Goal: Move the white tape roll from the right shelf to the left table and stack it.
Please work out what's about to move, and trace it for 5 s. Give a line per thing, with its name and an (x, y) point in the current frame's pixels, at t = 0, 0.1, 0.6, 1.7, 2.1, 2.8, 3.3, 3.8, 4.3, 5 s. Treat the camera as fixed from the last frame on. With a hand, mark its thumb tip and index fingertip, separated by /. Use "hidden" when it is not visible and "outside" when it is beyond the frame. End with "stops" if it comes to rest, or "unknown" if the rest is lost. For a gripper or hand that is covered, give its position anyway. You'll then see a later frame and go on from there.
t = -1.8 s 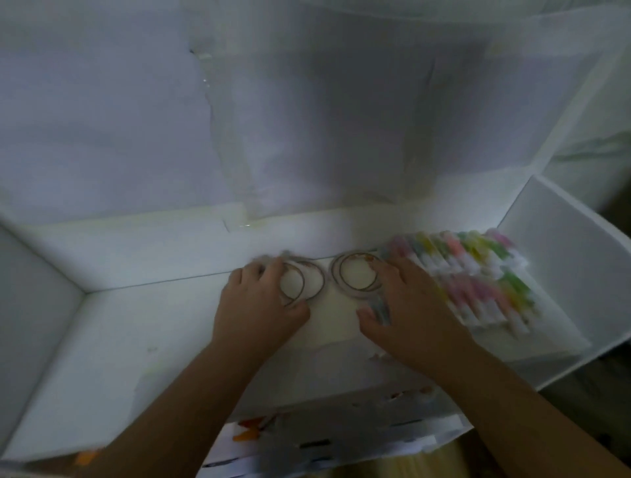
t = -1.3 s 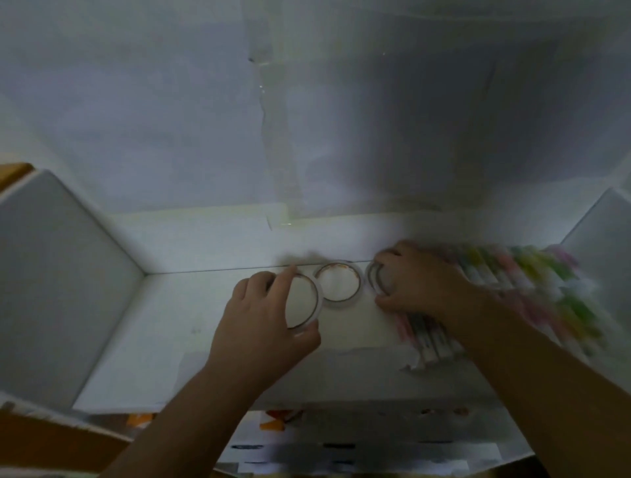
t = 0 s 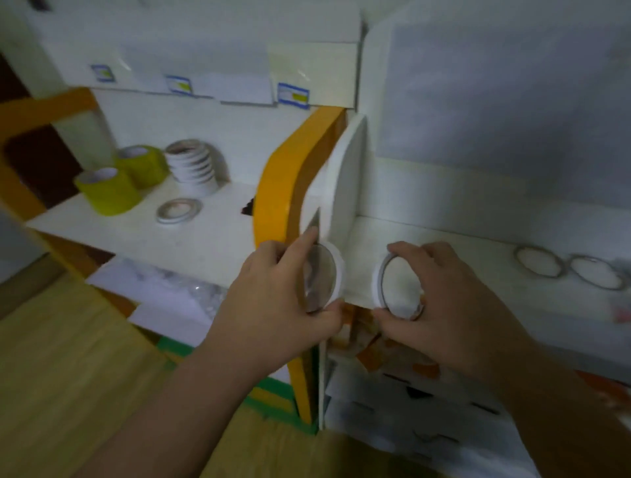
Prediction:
white tape roll: (318, 279) (265, 287) (95, 308) (144, 218) (180, 205) (179, 210) (179, 210) hidden hidden hidden
white tape roll: (399, 287) (341, 294) (155, 298) (173, 225) (181, 231) (171, 202) (173, 203) stops
left hand: (342, 306)/(317, 223) (285, 315)/(260, 230) (104, 327)/(74, 261) (139, 229)/(131, 190) (176, 215)/(176, 181) (148, 230)/(148, 188) (127, 234)/(130, 191) (139, 226)/(147, 178) (165, 253)/(177, 192) (282, 425)/(307, 312)
right hand: (374, 316)/(387, 246) (316, 328)/(330, 251) (133, 335)/(138, 258) (151, 240)/(171, 199) (153, 242)/(183, 203) (148, 211)/(179, 174) (151, 210)/(177, 180) (162, 223)/(192, 191) (175, 258)/(205, 223) (325, 468)/(398, 420)

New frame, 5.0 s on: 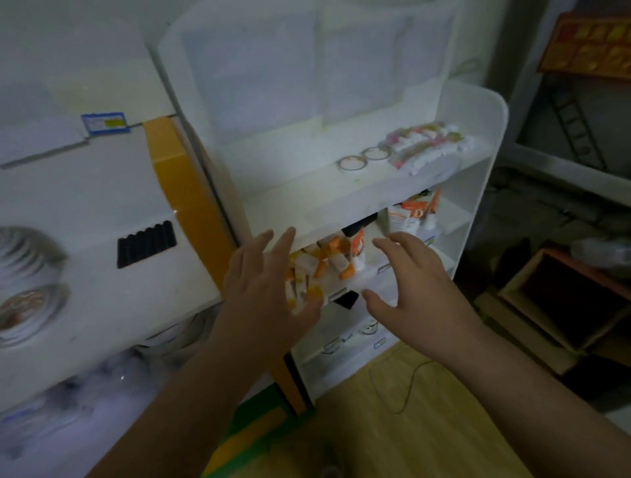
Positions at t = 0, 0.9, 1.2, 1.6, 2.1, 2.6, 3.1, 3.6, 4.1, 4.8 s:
white tape roll: (352, 163) (352, 163) (352, 163) (352, 163) (346, 165) (344, 159) (340, 165) (323, 169) (288, 229) (119, 389)
white tape roll: (376, 154) (376, 154) (376, 154) (376, 154) (376, 154) (374, 151) (369, 153) (365, 142) (328, 193) (185, 312)
left hand: (326, 297)/(290, 223) (379, 176)/(349, 140) (373, 168)/(345, 140) (376, 156)/(349, 143) (363, 160)/(340, 147) (361, 159)/(336, 142) (358, 162)/(331, 148) (342, 169)/(316, 150) (311, 233)/(265, 203) (154, 386)/(73, 370)
right hand: (363, 291)/(372, 235) (422, 184)/(431, 149) (410, 164)/(413, 137) (413, 150)/(410, 130) (396, 148)/(386, 129) (378, 161)/(364, 150) (372, 165)/(354, 157) (364, 158)/(347, 136) (331, 225)/(302, 186) (198, 344)/(149, 303)

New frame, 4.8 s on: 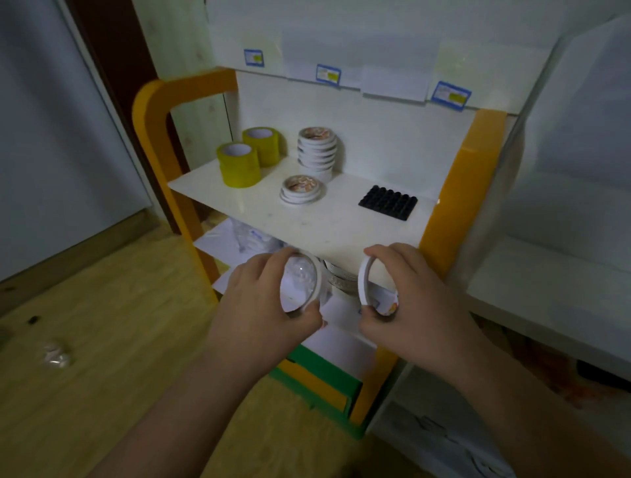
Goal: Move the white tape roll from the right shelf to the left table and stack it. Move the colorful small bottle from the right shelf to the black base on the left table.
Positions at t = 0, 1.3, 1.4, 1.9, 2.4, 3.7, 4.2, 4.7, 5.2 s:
white tape roll: (302, 284) (302, 181) (302, 181) (297, 178) (290, 178) hidden hidden hidden hidden
white tape roll: (380, 286) (333, 204) (332, 205) (313, 178) (292, 173) (299, 178) stops
left hand: (317, 306)/(297, 248) (304, 195)/(307, 162) (305, 193)/(308, 160) (293, 193)/(289, 156) (271, 202)/(275, 165) (378, 301)/(401, 226) (583, 437)/(616, 329) outside outside
right hand: (363, 314)/(363, 252) (317, 214)/(331, 180) (316, 215)/(330, 181) (298, 190)/(315, 156) (277, 176)/(302, 159) (435, 330)/(496, 296) outside outside outside

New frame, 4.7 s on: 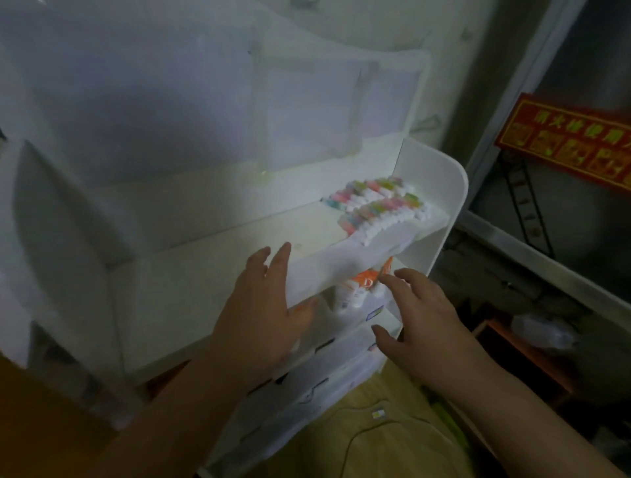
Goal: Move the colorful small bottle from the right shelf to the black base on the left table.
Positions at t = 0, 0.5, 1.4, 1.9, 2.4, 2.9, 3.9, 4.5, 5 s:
small pink bottle: (351, 231) (351, 231) (357, 233) (342, 213) (344, 215) (332, 222) outside hidden outside
small blue bottle: (358, 226) (358, 226) (358, 226) (356, 222) (340, 215) (338, 215) outside outside outside
left hand: (315, 292)/(284, 236) (345, 248)/(325, 220) (353, 218)/(336, 223) (324, 205)/(326, 206) (330, 205)/(325, 206) (309, 215)/(312, 212) outside outside outside
right hand: (370, 325)/(377, 269) (386, 273)/(387, 237) (398, 238)/(387, 221) (364, 238)/(366, 231) (348, 213)/(346, 215) (343, 224)/(337, 217) outside outside outside

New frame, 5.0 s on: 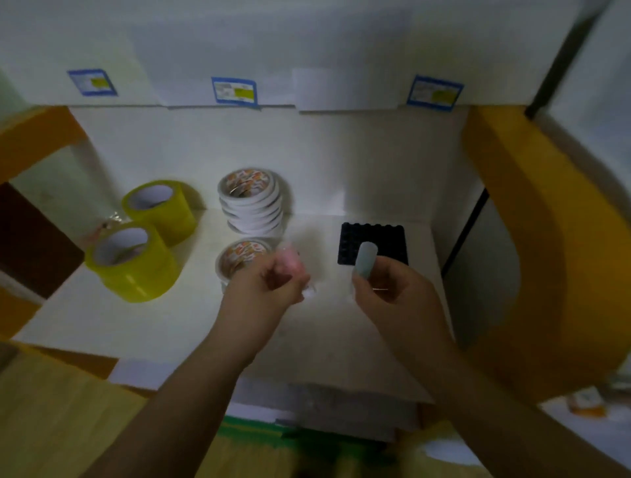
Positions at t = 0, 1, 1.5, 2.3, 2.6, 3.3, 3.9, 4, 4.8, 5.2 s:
small pink bottle: (295, 269) (348, 210) (347, 220) (336, 224) (336, 226) (333, 226) (333, 242) (333, 242) hidden hidden
small blue bottle: (362, 270) (393, 245) (373, 225) (344, 225) (346, 228) (346, 230) (345, 244) (345, 244) hidden hidden
left hand: (304, 278)/(304, 277) (349, 215)/(345, 216) (348, 226)/(344, 227) (340, 233)/(332, 235) (340, 233)/(332, 237) (335, 239)/(332, 239) (335, 365)/(339, 298) (362, 414)/(368, 335) outside outside
right hand: (353, 280)/(355, 262) (381, 255)/(383, 241) (370, 228)/(367, 227) (347, 236)/(340, 231) (345, 239)/(338, 235) (345, 243)/(348, 233) (400, 415)/(419, 365) outside/(487, 436) outside outside

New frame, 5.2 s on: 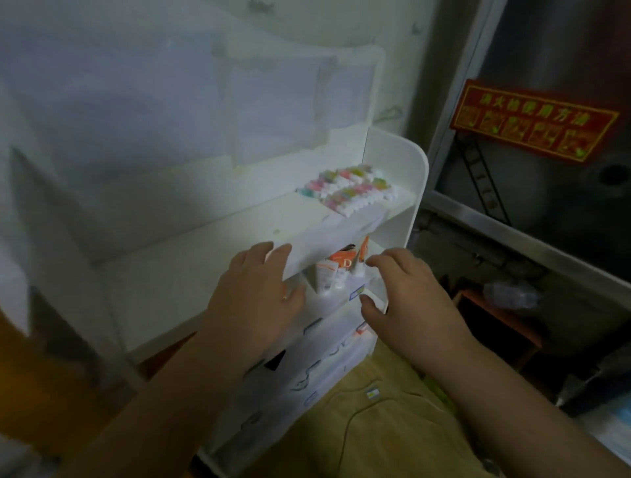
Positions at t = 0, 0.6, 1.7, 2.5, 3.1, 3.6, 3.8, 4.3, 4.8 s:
small purple-pink bottle: (334, 207) (334, 207) (330, 217) (322, 201) (321, 214) (298, 236) (270, 276) outside outside
small green bottle: (342, 203) (342, 203) (342, 203) (337, 200) (334, 198) (319, 209) (287, 244) (84, 447) outside
small teal bottle: (310, 193) (310, 193) (310, 193) (304, 202) (298, 218) (298, 218) (298, 218) (298, 218) hidden
left hand: (300, 280)/(286, 239) (335, 213)/(312, 190) (334, 189)/(329, 194) (320, 181)/(315, 190) (321, 197)/(320, 206) (300, 223)/(301, 234) (275, 269)/(273, 272) outside outside
right hand: (362, 298)/(365, 260) (375, 221)/(374, 203) (369, 198)/(361, 187) (334, 201)/(333, 195) (337, 194)/(333, 187) (318, 202)/(321, 207) (284, 243)/(291, 244) (75, 473)/outside outside

